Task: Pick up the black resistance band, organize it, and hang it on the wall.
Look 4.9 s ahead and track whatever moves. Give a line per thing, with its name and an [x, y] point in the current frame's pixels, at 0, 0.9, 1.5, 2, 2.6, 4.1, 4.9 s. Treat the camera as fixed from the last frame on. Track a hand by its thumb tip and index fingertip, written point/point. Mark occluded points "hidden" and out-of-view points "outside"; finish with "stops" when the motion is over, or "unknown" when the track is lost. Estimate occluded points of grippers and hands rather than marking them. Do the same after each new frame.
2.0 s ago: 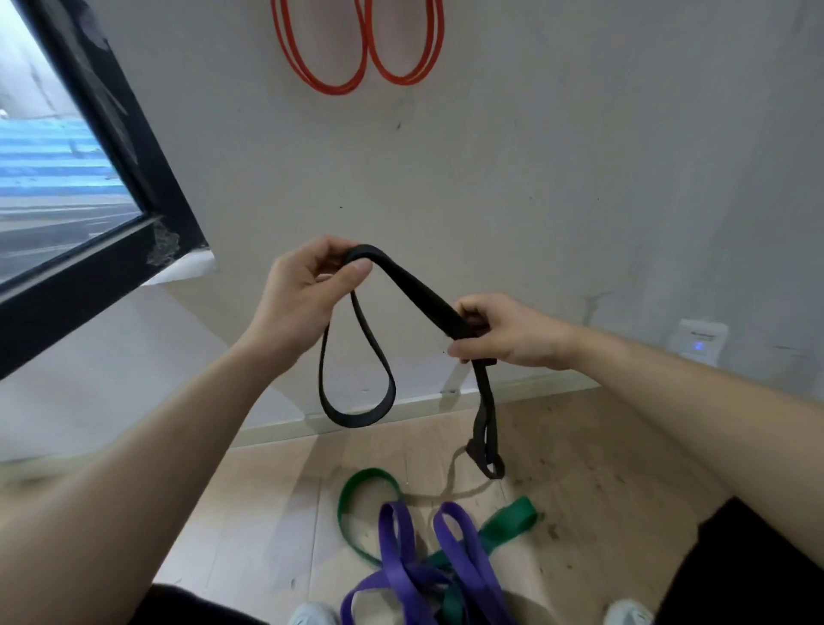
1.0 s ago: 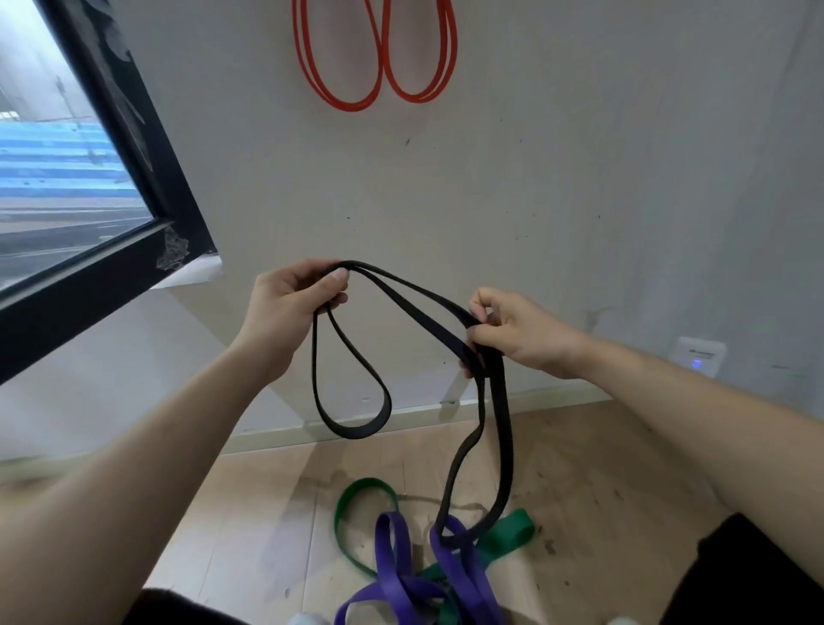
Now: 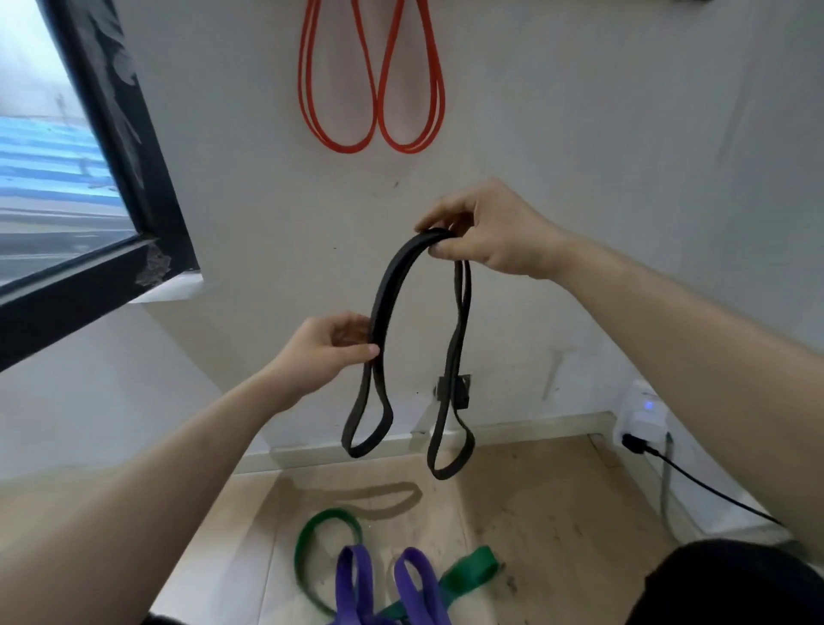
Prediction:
black resistance band: [397, 277] [413, 396] [419, 365] [452, 355] [430, 369] [415, 354] outside
left hand: [374, 352]/[380, 332] [406, 313]/[404, 306] [454, 400]/[444, 370] [442, 407]/[435, 392] [422, 372]/[421, 362] [412, 319]/[407, 291] outside
right hand: [433, 249]/[418, 230] [436, 321]/[434, 300] [437, 269]/[437, 249] [515, 255]/[519, 241] [524, 425]/[507, 396] [456, 343]/[467, 332] outside

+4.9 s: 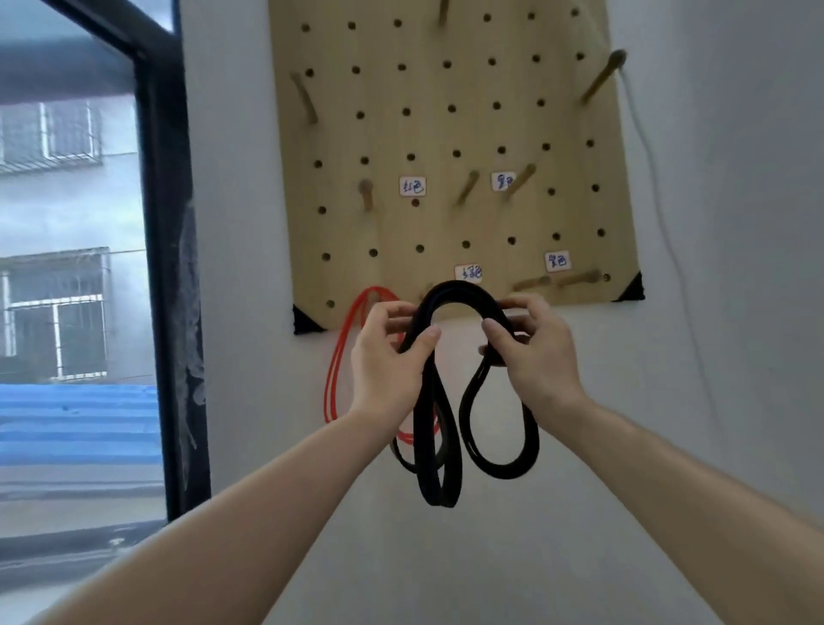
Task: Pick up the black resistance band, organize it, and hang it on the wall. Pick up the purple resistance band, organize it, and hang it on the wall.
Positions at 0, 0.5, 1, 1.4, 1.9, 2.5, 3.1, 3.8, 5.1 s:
left hand: [434, 324]/[418, 308] [413, 306]/[405, 295] [417, 331]/[414, 286] [427, 329]/[422, 291] [414, 487]/[416, 488] outside outside outside outside
right hand: [488, 319]/[493, 303] [441, 299]/[448, 289] [447, 331]/[443, 285] [443, 341]/[444, 307] [493, 499]/[485, 477] outside outside outside outside

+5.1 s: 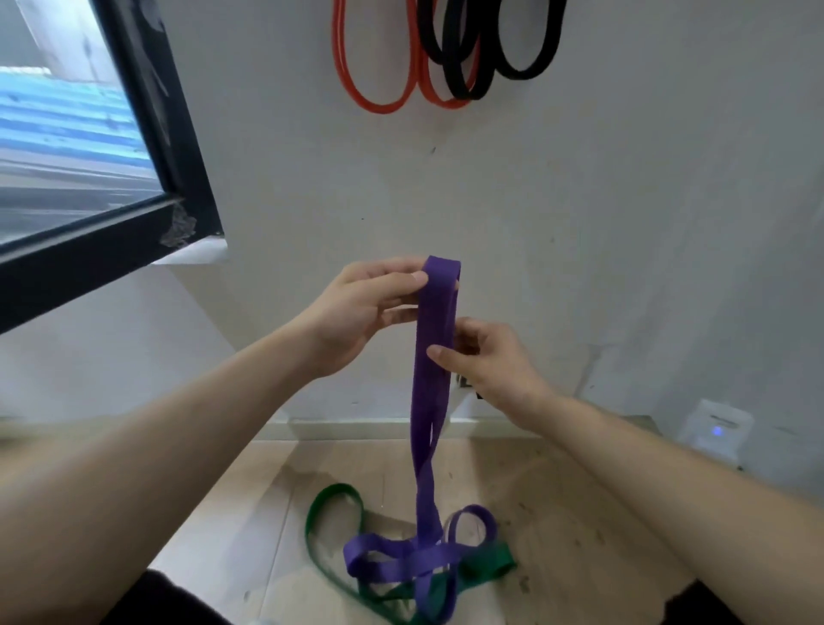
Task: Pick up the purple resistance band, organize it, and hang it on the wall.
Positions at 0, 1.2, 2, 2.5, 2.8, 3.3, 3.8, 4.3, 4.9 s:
purple resistance band: [426, 445] [432, 445] [432, 468] [453, 382] [427, 361] [416, 409] [453, 374] [443, 348] [445, 400]
left hand: [416, 281]/[440, 274] [434, 356]/[444, 364] [455, 377]/[451, 358] [476, 366]/[462, 342] [443, 309]/[441, 285] [462, 314]/[459, 290] [464, 376]/[457, 356] [447, 292]/[451, 279] [457, 285]/[467, 274]
right hand: [432, 351]/[429, 336] [518, 293]/[536, 295] [462, 368]/[468, 340] [527, 273]/[534, 258] [527, 313]/[530, 299] [468, 331]/[464, 312] [534, 257]/[526, 248] [552, 296]/[550, 290] [460, 330]/[462, 314]

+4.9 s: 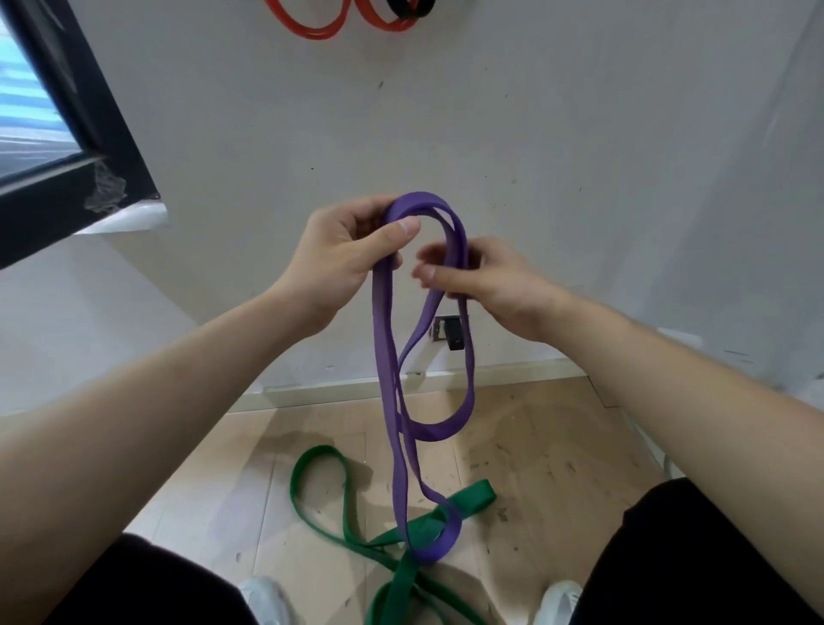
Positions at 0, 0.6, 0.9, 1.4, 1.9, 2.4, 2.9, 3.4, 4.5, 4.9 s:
purple resistance band: [399, 341] [431, 340] [439, 338] [432, 374] [403, 385] [428, 381] [420, 391] [426, 348] [413, 352] [442, 289]
left hand: [410, 226]/[419, 213] [433, 347]/[429, 330] [422, 305]/[426, 285] [435, 287]/[437, 256] [415, 289]/[399, 245] [425, 307]/[425, 285] [431, 301]/[435, 278] [465, 376]/[455, 349] [428, 333]/[424, 305] [449, 331]/[442, 297]
right hand: [417, 274]/[420, 259] [483, 212]/[490, 193] [492, 268]/[489, 250] [442, 302]/[440, 284] [415, 290]/[408, 243] [447, 277]/[437, 255] [444, 296]/[419, 271] [470, 244]/[460, 221] [430, 307]/[426, 288] [507, 219]/[497, 205]

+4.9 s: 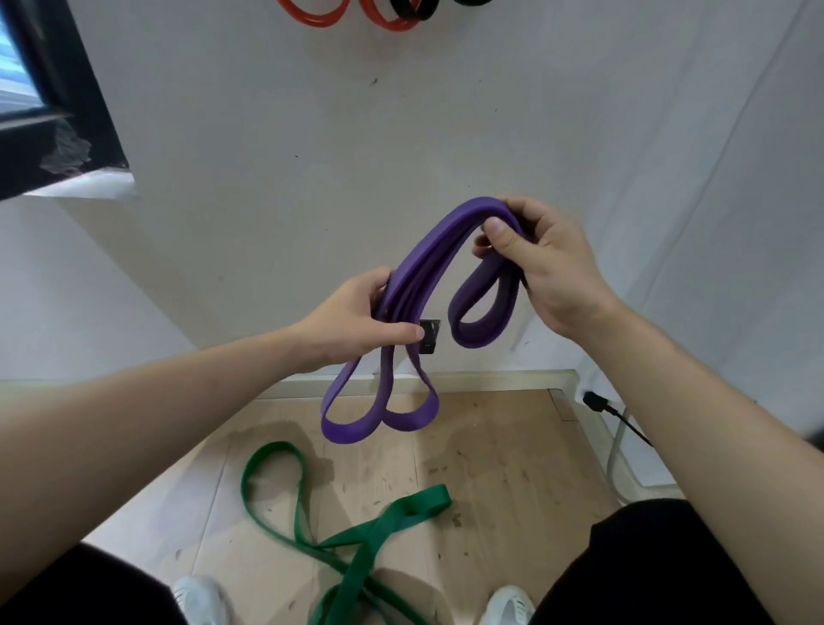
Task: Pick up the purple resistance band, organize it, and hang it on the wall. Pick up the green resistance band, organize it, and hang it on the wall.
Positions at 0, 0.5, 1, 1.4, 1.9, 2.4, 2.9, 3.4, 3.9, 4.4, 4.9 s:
purple resistance band: [418, 290] [406, 299] [392, 310] [457, 244] [566, 17] outside outside outside outside stops
left hand: [421, 333]/[417, 299] [407, 291]/[414, 267] [419, 263]/[422, 236] [477, 111]/[469, 91] outside outside outside outside outside [423, 301]/[433, 295] [356, 522]/[362, 512]
right hand: [487, 228]/[479, 214] [474, 340]/[462, 328] [426, 297]/[420, 258] [507, 146]/[524, 103] outside outside outside outside outside [490, 293]/[485, 286] [420, 525]/[422, 511]

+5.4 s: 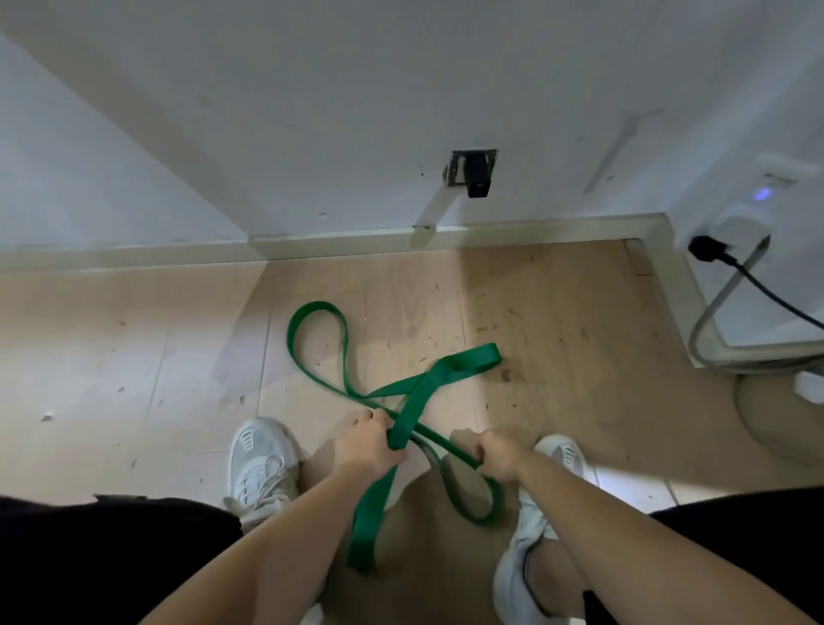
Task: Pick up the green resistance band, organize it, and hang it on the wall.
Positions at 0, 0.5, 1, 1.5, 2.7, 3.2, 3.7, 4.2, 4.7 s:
green resistance band: [399, 432] [408, 430] [390, 415] [367, 400] [285, 386] [335, 302] [451, 260] [383, 376] [393, 364]
left hand: [404, 451]/[389, 426] [415, 441]/[393, 412] [399, 379]/[397, 363] [337, 212]/[353, 183] [195, 217]/[202, 184] [287, 277]/[269, 258] [253, 108]/[229, 110] [175, 99]/[157, 88] [215, 81]/[204, 63]
right hand: [480, 473]/[478, 467] [497, 429]/[489, 432] [498, 432]/[492, 437] [476, 321]/[478, 304] [426, 287]/[423, 281] outside outside [553, 283]/[560, 275] [551, 304]/[569, 286]

